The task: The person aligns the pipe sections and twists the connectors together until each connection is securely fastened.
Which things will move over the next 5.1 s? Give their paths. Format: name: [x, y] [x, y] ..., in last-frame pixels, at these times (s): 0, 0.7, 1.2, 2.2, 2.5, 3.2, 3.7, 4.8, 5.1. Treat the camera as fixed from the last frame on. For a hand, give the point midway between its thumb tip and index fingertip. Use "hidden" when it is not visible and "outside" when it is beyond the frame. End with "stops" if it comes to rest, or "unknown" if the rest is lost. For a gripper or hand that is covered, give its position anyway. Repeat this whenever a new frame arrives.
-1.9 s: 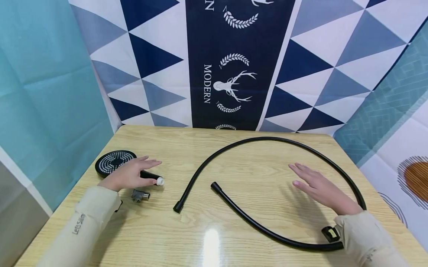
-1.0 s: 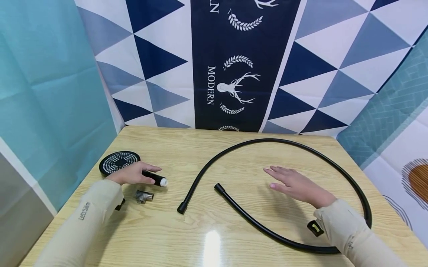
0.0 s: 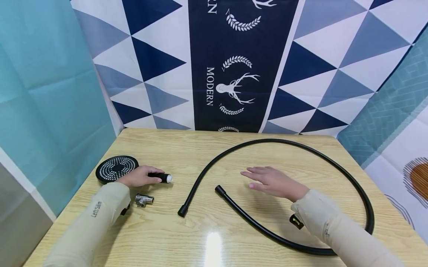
black handheld shower head: [120, 168] [120, 169] [119, 170] [115, 173] [115, 174] [110, 168] [97, 163] [98, 144] [101, 142]
black flexible shower hose: [341, 170] [341, 170] [341, 170] [341, 169] [342, 170] [344, 171] [346, 170] [351, 171] [351, 172]
left hand: [170, 177] [173, 177] [174, 181] [170, 172] [171, 171] [170, 166] [166, 160] [177, 155] [178, 155]
right hand: [253, 179] [226, 193] [197, 204] [192, 210] [194, 210] [192, 210] [189, 193] [205, 156] [201, 160]

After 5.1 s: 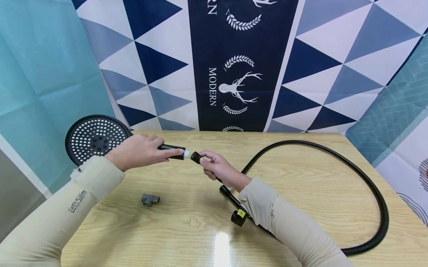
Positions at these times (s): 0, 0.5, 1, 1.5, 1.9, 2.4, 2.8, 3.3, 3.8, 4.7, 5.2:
black handheld shower head: [105, 143] [102, 143] [102, 143] [95, 146] [90, 148] [92, 150] [92, 150] [91, 150] [91, 150] stops
black flexible shower hose: [357, 170] [359, 170] [356, 166] [358, 164] [361, 167] [362, 168] [364, 168] stops
left hand: [180, 155] [178, 156] [177, 159] [175, 164] [173, 165] [173, 167] [171, 167] stops
right hand: [204, 159] [199, 159] [195, 160] [191, 165] [189, 166] [188, 167] [190, 169] [189, 165] [188, 163] [189, 163] [186, 166]

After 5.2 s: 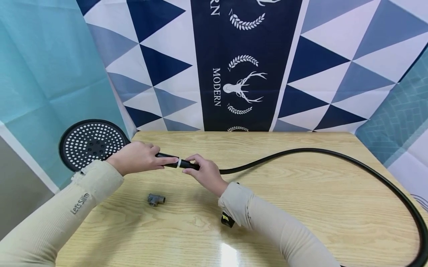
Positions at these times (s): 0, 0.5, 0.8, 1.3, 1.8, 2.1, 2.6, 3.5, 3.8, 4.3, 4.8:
right hand: [190, 166] [191, 165] [191, 164] [193, 160] stops

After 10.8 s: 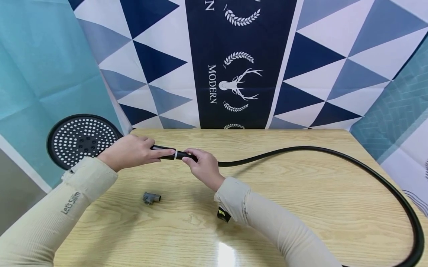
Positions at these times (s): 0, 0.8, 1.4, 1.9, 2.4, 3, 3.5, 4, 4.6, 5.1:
black flexible shower hose: [367, 170] [368, 169] [369, 172] [368, 171] [365, 174] [365, 174] [366, 176] stops

